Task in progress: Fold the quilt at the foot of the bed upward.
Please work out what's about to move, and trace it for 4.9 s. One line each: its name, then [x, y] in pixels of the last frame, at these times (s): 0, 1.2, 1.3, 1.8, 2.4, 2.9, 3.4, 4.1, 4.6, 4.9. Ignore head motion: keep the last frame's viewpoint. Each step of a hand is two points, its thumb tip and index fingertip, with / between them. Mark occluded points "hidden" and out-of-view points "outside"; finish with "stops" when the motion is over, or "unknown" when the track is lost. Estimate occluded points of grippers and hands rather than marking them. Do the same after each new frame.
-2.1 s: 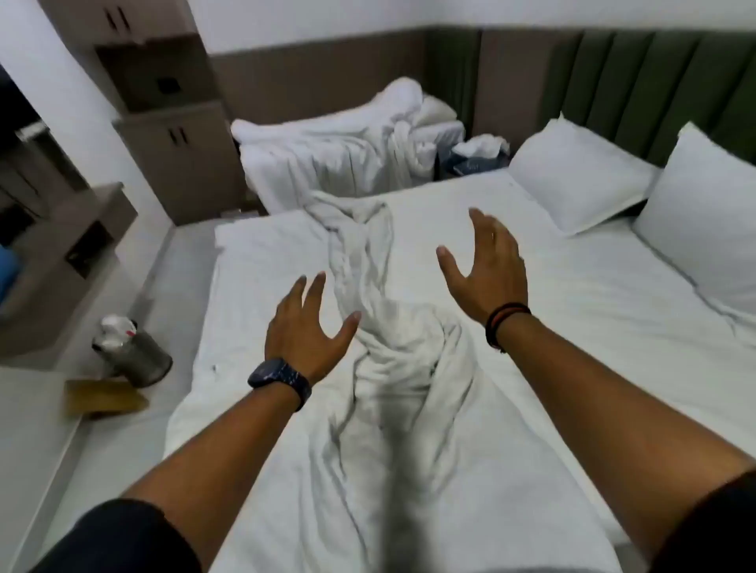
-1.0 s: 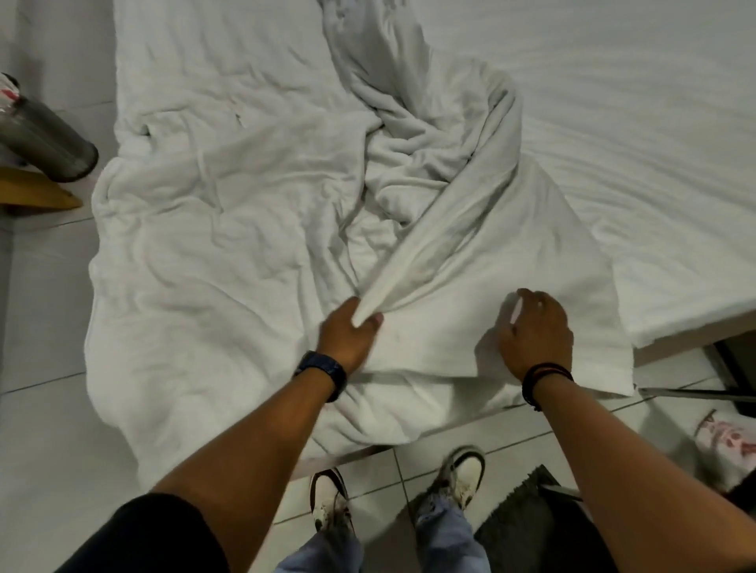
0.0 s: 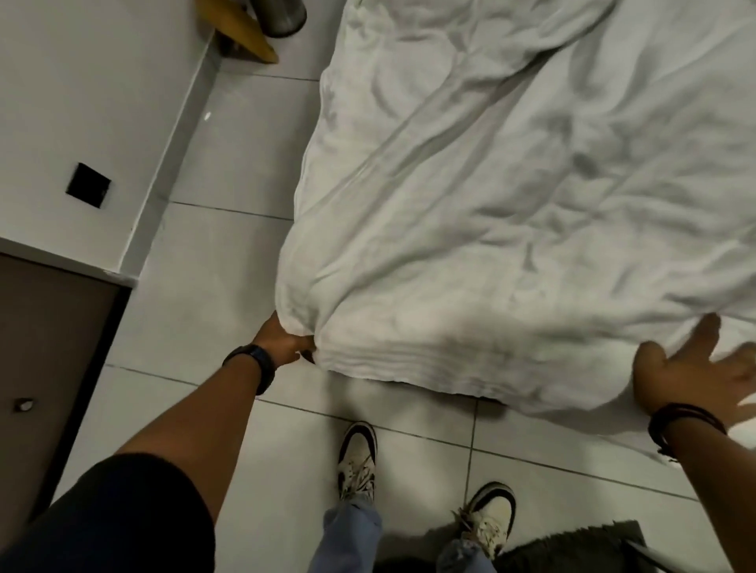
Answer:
white quilt: [520, 189] [551, 173] [545, 27] stops
left hand: [327, 346]/[318, 317] [378, 304]/[359, 242] [379, 279]/[356, 215] unknown
right hand: [653, 348]/[713, 320] [566, 307]/[607, 257] [561, 275]/[603, 220] unknown

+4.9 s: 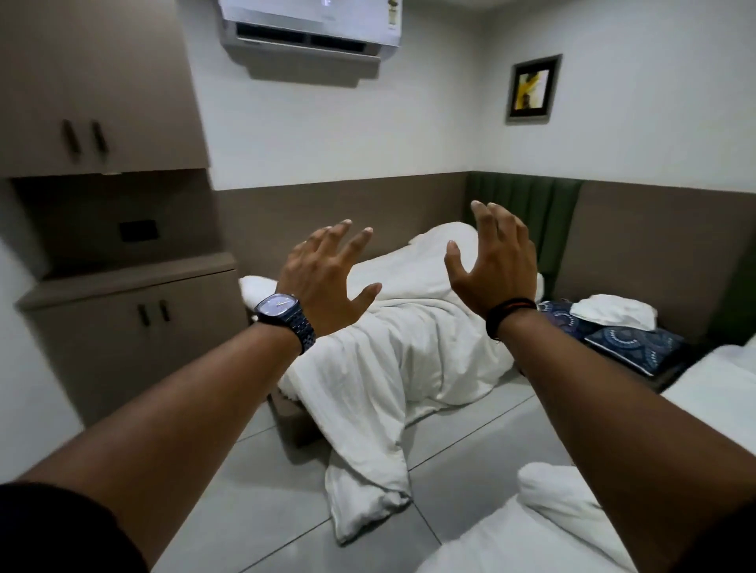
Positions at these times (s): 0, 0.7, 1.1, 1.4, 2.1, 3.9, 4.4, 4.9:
white quilt: [543, 532] [543, 532] [543, 532] [543, 532] outside hidden hidden outside
left hand: [376, 284]/[364, 230] [514, 286]/[524, 255] [638, 330]/[656, 302] [700, 411]/[721, 398] [686, 488]/[677, 496] unknown
right hand: [454, 243]/[478, 205] [600, 283]/[636, 265] [746, 343]/outside outside [700, 544]/[725, 559] unknown

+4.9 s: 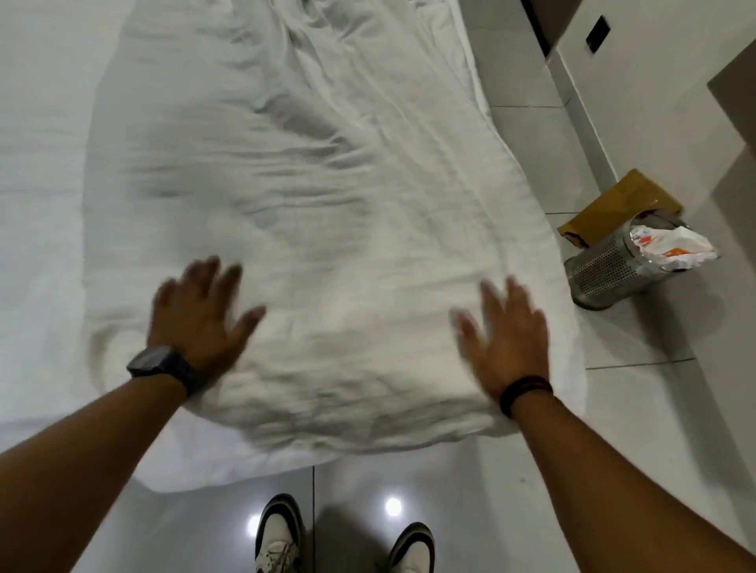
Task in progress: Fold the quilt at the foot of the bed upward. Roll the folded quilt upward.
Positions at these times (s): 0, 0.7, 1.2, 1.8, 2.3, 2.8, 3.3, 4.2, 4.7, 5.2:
white quilt: [319, 225] [267, 139] [267, 139] [267, 139] [267, 139] [284, 101] [298, 57] outside outside outside
left hand: [251, 305]/[224, 263] [518, 131]/[485, 113] outside outside outside [358, 0]/[350, 8] [439, 30]/[427, 18] outside outside outside
right hand: [465, 311]/[496, 276] [638, 118]/[655, 90] outside outside outside outside outside outside outside outside

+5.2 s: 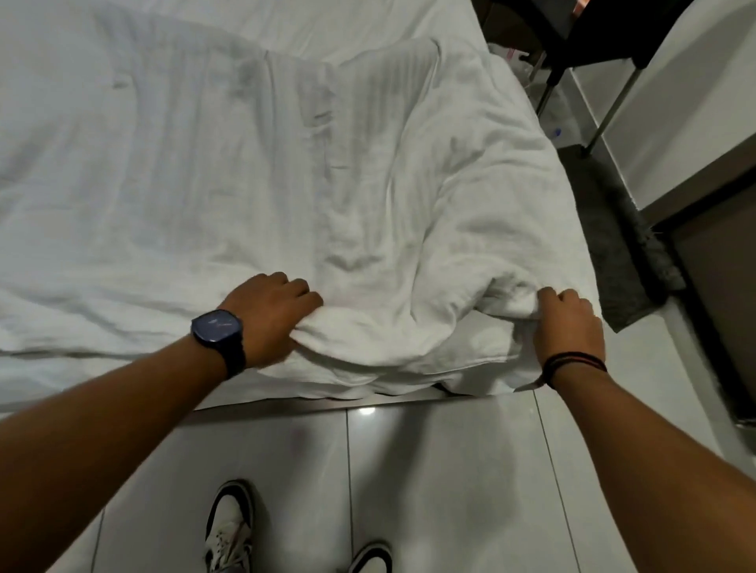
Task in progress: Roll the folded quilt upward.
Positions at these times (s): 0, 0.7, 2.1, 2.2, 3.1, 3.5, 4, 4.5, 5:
white quilt: [307, 213] [284, 196] [350, 131] [349, 136] [184, 123] [122, 129] [15, 128] outside outside
left hand: [291, 345]/[314, 309] [325, 332]/[323, 287] [297, 39]/[275, 27] [294, 46]/[271, 36] outside outside outside outside outside
right hand: [551, 324]/[552, 300] [481, 277]/[498, 264] [434, 52]/[450, 51] [431, 59]/[449, 53] [292, 43]/[311, 42] outside [67, 22]/[96, 1] outside outside

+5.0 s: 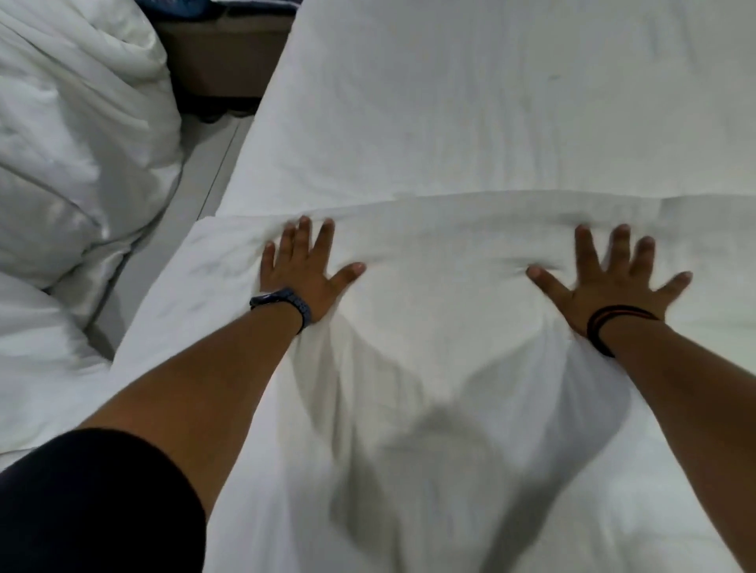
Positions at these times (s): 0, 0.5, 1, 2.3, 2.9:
white quilt: [449, 378] [448, 377] [414, 404] [390, 515] [360, 533]
left hand: [359, 264]/[325, 220] [350, 292]/[327, 244] [255, 339]/[271, 278] [230, 343]/[270, 249] [226, 341]/[271, 250]
right hand: [535, 273]/[583, 230] [513, 307]/[573, 280] [368, 417]/[446, 391] outside outside

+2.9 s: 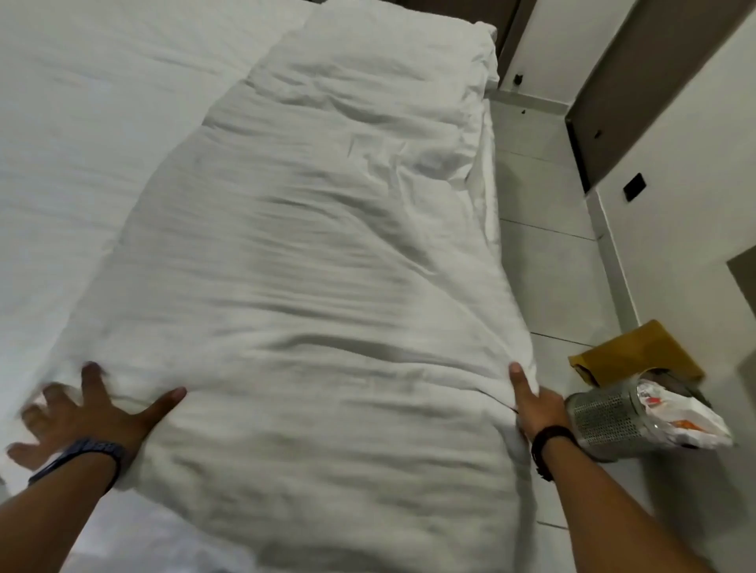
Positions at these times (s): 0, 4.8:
white quilt: [331, 266] [356, 45]
left hand: [181, 390]/[92, 362] outside
right hand: [518, 358]/[519, 400] outside

